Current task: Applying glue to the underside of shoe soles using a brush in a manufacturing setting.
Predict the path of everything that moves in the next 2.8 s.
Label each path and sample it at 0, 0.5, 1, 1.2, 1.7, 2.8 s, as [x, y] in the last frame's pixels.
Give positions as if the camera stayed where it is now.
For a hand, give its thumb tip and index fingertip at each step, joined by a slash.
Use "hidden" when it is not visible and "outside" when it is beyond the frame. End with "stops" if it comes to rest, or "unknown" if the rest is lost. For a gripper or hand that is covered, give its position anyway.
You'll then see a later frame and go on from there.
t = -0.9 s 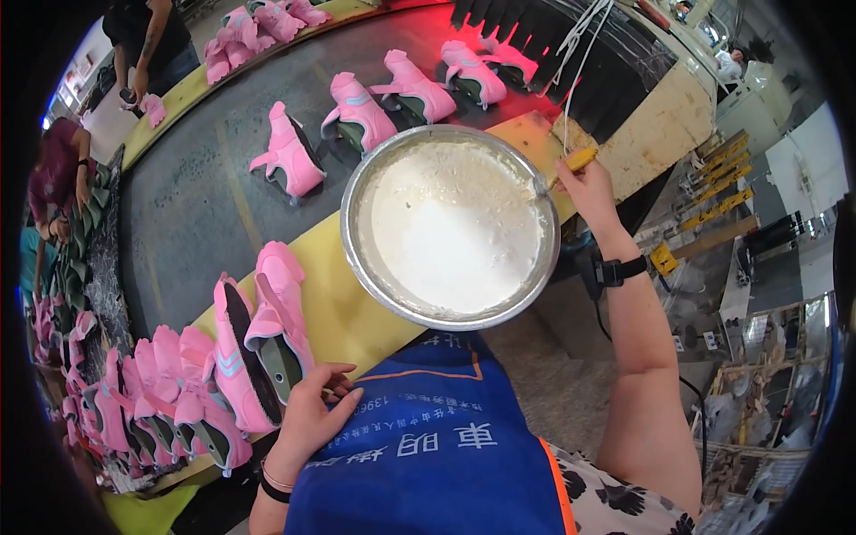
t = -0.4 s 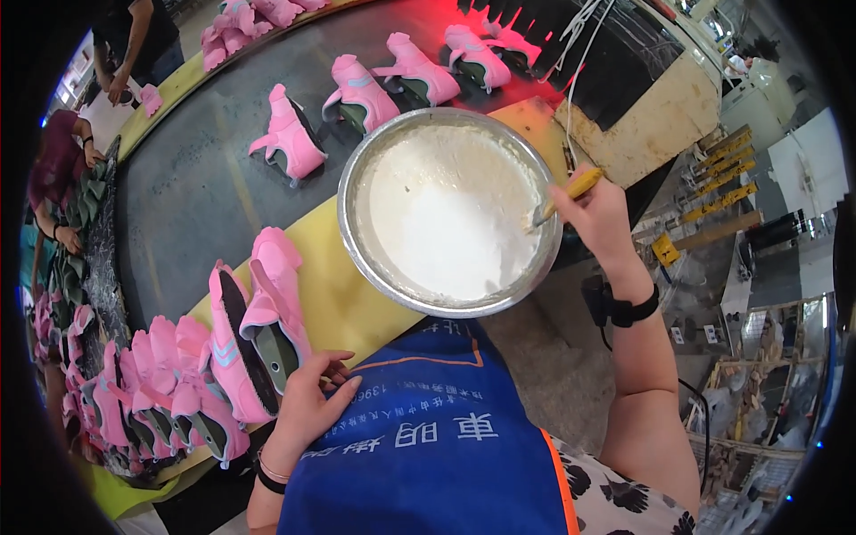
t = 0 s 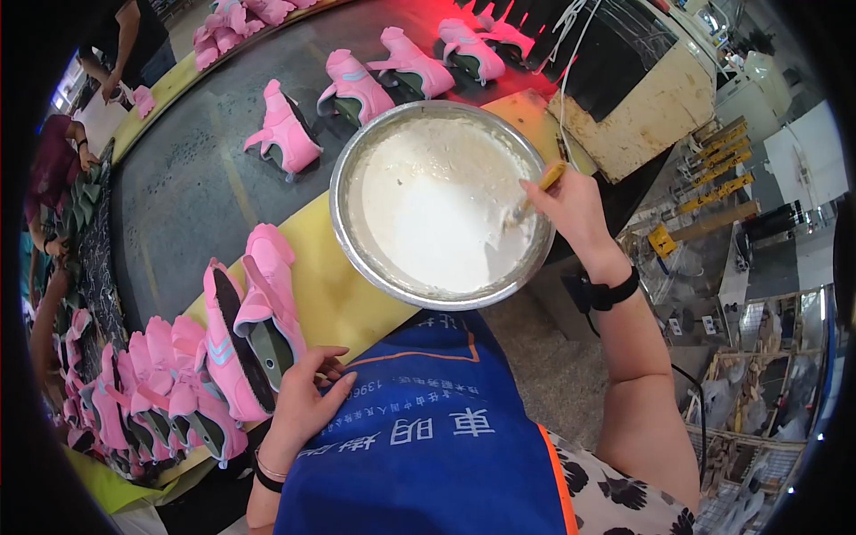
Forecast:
yellow-handled glue brush: [535, 194] [561, 210] stops
right hand: [527, 185]/[545, 188] [552, 201]/[565, 210] [559, 202]/[565, 202] [557, 204]/[563, 203] [562, 190]/[561, 187] [551, 199]/[556, 186]

